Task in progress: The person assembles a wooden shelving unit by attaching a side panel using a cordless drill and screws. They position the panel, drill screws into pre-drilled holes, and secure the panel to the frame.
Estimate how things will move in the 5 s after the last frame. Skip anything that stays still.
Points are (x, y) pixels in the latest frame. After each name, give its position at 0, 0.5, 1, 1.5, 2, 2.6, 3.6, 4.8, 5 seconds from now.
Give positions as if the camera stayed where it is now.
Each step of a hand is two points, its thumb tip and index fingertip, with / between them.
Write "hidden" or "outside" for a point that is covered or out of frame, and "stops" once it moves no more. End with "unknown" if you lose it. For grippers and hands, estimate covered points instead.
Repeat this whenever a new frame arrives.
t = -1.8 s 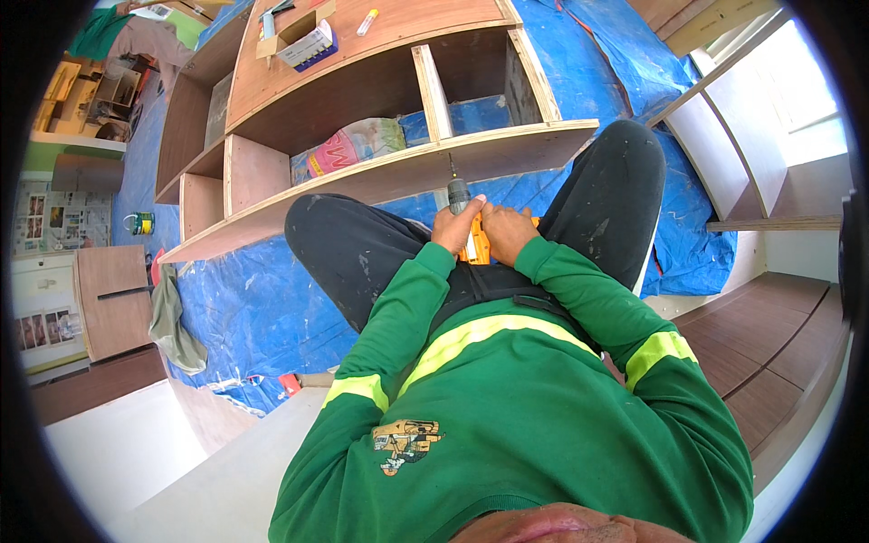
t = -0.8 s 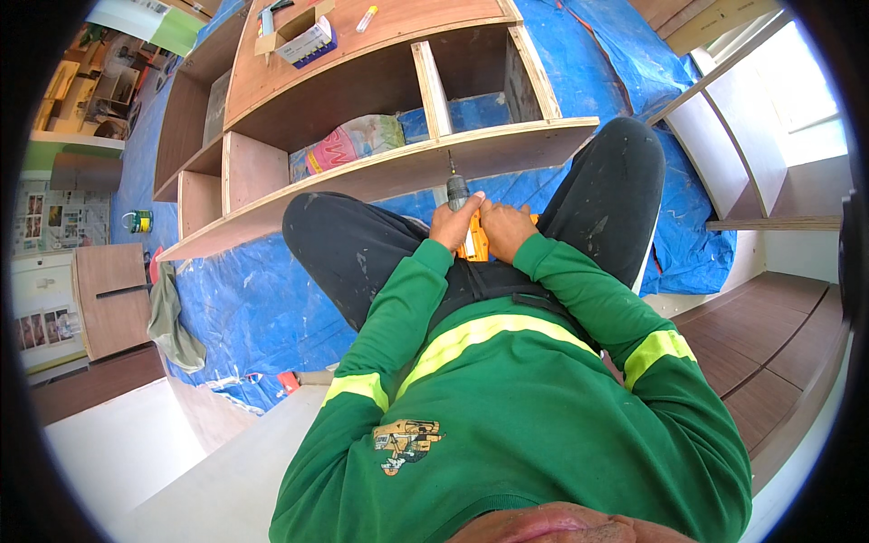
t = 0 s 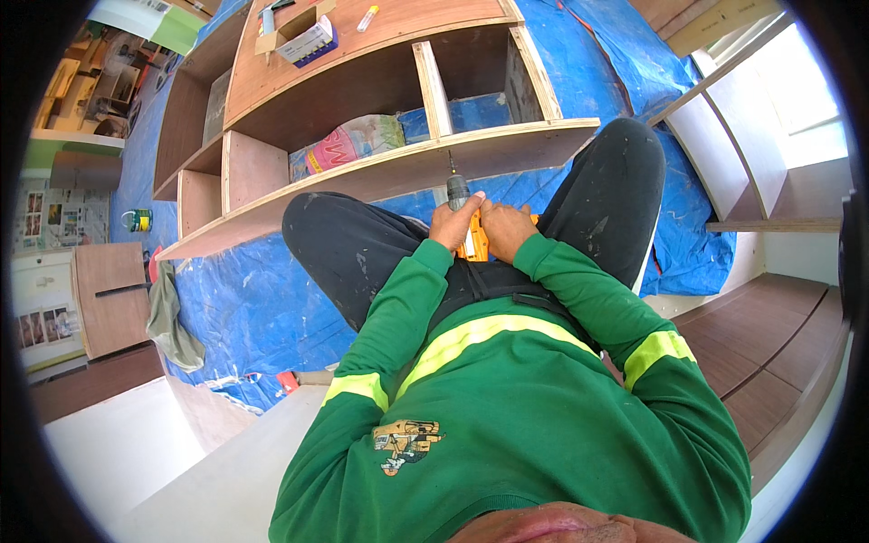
left hand: (481, 195)/(477, 211) (481, 195)/(477, 210) (480, 194)/(477, 212) (480, 194)/(478, 210) (480, 194)/(476, 206) (479, 194)/(476, 206) (477, 192)/(474, 204) (436, 180)/(449, 194) (437, 186)/(440, 182)

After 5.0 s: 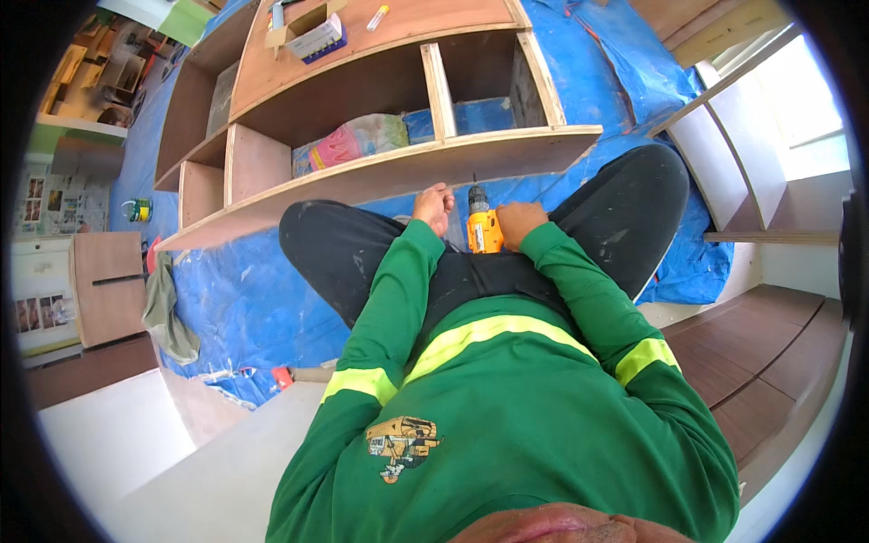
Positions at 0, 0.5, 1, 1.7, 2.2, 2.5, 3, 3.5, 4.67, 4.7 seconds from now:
left hand: (440, 187)/(443, 183) (448, 186)/(449, 180) (446, 180)/(445, 174) (450, 176)/(452, 172) (441, 176)/(441, 175) (438, 184)/(440, 184) (450, 176)/(453, 180) stops
right hand: (509, 233)/(506, 221) (505, 237)/(503, 226) (500, 230)/(499, 226) (501, 232)/(500, 226) (499, 228)/(499, 223) (495, 225)/(495, 220) (492, 225)/(491, 222) stops

